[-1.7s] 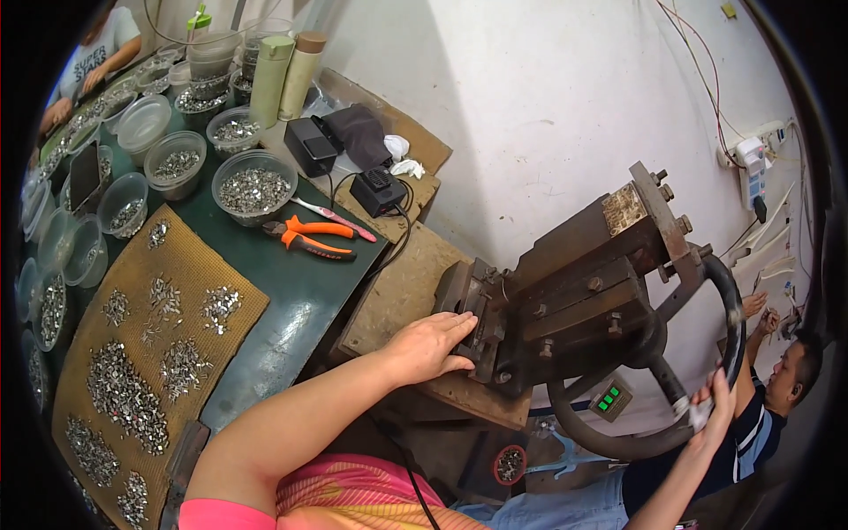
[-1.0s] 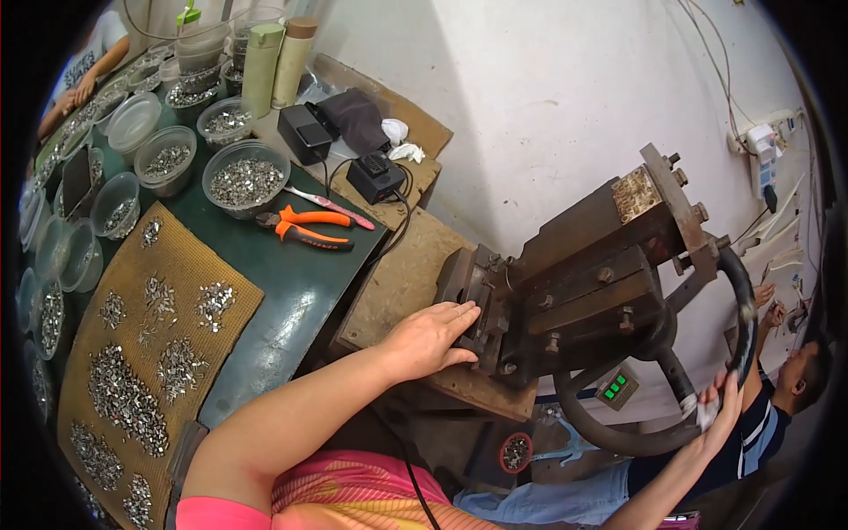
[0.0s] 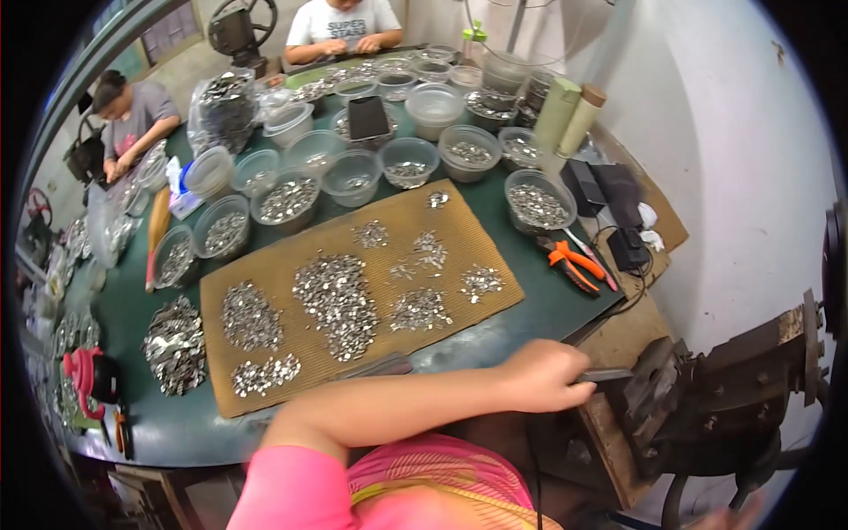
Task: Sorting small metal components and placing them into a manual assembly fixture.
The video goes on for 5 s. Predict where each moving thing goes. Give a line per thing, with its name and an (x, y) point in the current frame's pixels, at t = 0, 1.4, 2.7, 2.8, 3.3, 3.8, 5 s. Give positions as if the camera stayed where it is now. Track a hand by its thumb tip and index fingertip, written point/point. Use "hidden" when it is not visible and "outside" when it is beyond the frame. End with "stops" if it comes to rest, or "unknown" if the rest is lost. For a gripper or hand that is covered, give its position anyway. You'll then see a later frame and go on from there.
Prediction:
hinged metal assembly fixture: (599, 376) (344, 398) (325, 401) (314, 406) (317, 402) (323, 396) (326, 388)
left hand: (587, 391)/(568, 378) (446, 390)/(426, 384) (306, 471)/(283, 435) (263, 461)/(252, 437) (315, 416)/(306, 403) (331, 397)/(323, 384) (325, 403)/(321, 387)
right hand: (723, 504)/(752, 502) (281, 340)/(281, 335) (423, 399)/(406, 367) (421, 398)/(404, 367) (417, 392)/(403, 359) (425, 371)/(416, 354) (440, 309)/(437, 301)

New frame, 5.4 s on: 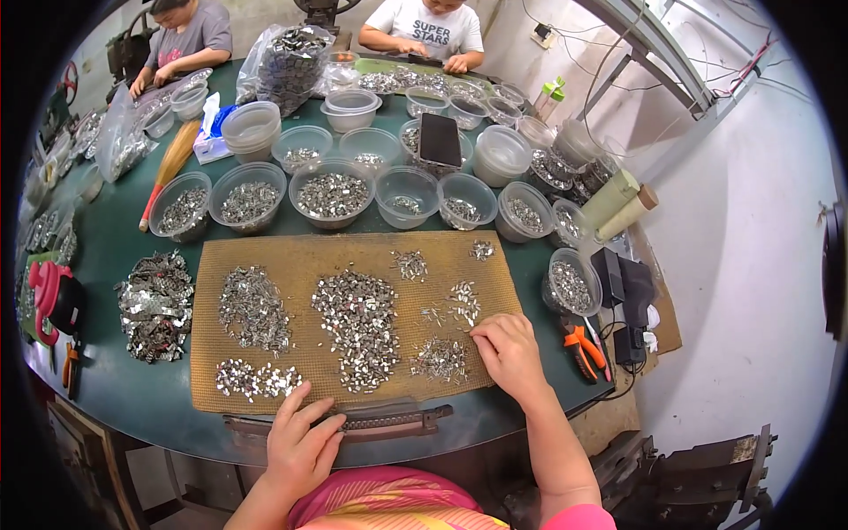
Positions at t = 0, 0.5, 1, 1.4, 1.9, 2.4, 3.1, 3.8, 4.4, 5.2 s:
hinged metal assembly fixture: (347, 425) (349, 424) (347, 425) (351, 424) (347, 424) (348, 420) (386, 425) stops
left hand: (337, 434)/(340, 420) (339, 433)/(341, 419) (339, 435)/(341, 423) (340, 432)/(342, 420) (338, 433)/(341, 421) (339, 434)/(342, 421) (393, 395)/(408, 379) (491, 374)/(491, 368) (484, 369)/(490, 362) (445, 385)/(452, 375)
right hand: (478, 337)/(477, 331) (468, 332)/(470, 328) (470, 376)/(469, 369) (434, 417)/(432, 409) (418, 422)/(415, 417) (426, 422)/(422, 416) (513, 383)/(515, 374) (507, 376)/(508, 368) (507, 374)/(515, 369) (508, 375)/(515, 372)

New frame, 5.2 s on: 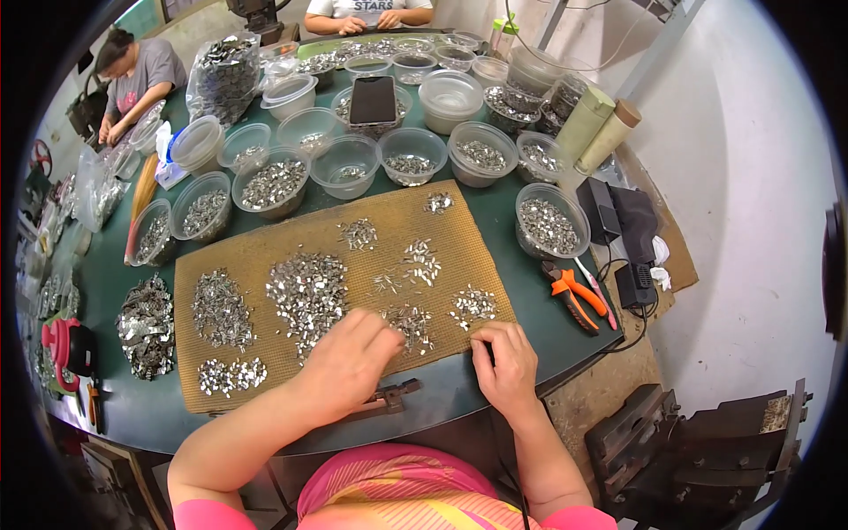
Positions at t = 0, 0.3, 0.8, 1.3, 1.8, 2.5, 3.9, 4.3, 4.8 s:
hinged metal assembly fixture: (360, 407) (360, 407) (278, 416) (279, 417) (278, 418) (275, 415) (287, 409) (287, 409) (312, 407)
left hand: (391, 360)/(394, 348) (342, 395)/(342, 387) (357, 414)/(357, 403) (359, 418)/(360, 403) (355, 423)/(358, 402) (359, 410)/(357, 400) (306, 390)/(305, 383) (312, 389)/(308, 386) (319, 395)/(313, 388)
right hand: (474, 340)/(479, 335) (413, 388)/(411, 379) (381, 405)/(373, 395) (460, 368)/(452, 345) (465, 339)/(467, 332) (457, 334)/(467, 334) (386, 396)/(381, 389) (372, 407)/(366, 400) (369, 408)/(361, 398)

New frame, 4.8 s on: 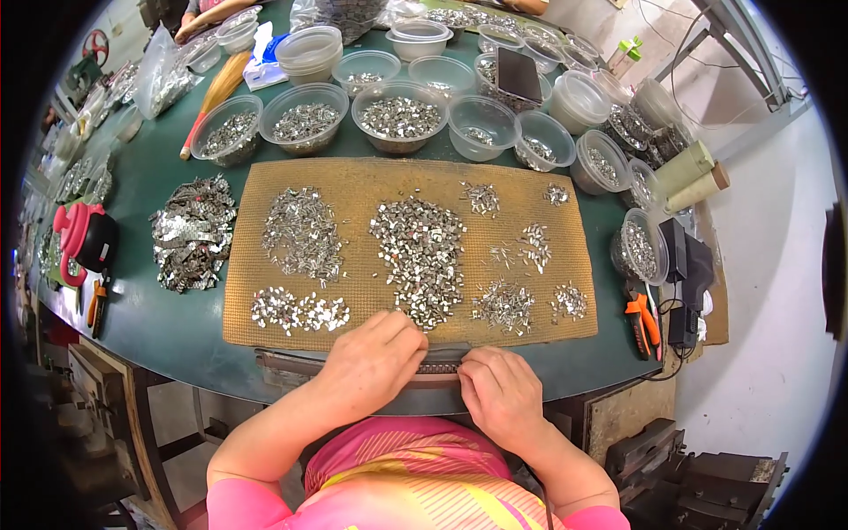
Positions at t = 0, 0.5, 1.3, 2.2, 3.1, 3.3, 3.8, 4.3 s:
hinged metal assembly fixture: (416, 370) (362, 376) (289, 373) stops
left hand: (417, 355)/(416, 347) (443, 381)/(451, 373) (313, 365)/(306, 355) (302, 344)/(301, 332) (316, 310)/(315, 300) (322, 307)/(317, 304) (328, 311)/(325, 307) (403, 377)/(402, 369)
right hand: (465, 379)/(466, 368) (477, 376)/(478, 366) (424, 358)/(420, 343) (380, 320)/(365, 308) (371, 317)/(368, 311) (367, 317)/(367, 315) (398, 330)/(396, 324) (448, 376)/(445, 371)

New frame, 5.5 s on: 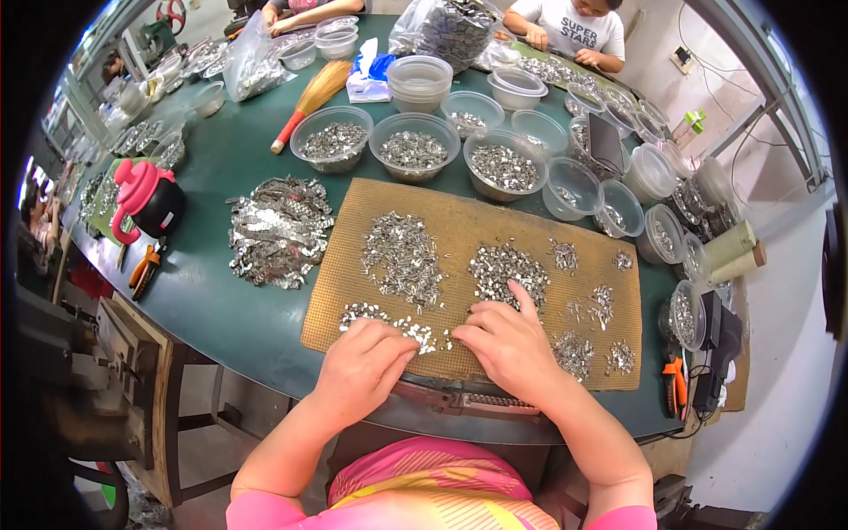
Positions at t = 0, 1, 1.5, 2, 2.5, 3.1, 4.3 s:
left hand: (407, 354)/(411, 345) (441, 336)/(442, 332) (484, 403)/(487, 395) (481, 409)/(492, 396) (418, 366)/(420, 358) (428, 359)/(430, 349) (472, 400)/(475, 392)
right hand: (471, 342)/(459, 335) (515, 399)/(519, 394) (517, 407)/(518, 403) (511, 404)/(516, 396) (474, 369)/(477, 362) (460, 354)/(461, 347) (504, 404)/(506, 396)

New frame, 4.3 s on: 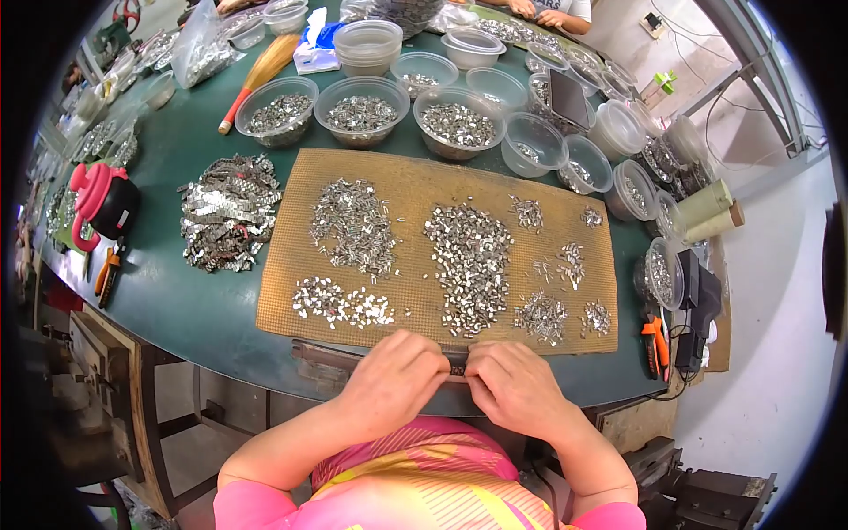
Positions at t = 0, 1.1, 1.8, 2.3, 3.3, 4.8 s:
left hand: (437, 375)/(439, 366) (367, 344)/(369, 335) (378, 327)/(386, 311) (382, 323)/(390, 308) (404, 324)/(401, 319) (362, 348)/(360, 339)
right hand: (472, 377)/(473, 368) (420, 334)/(423, 326) (409, 316)/(417, 314) (417, 319)/(425, 315) (459, 379)/(459, 372) (403, 319)/(398, 310)

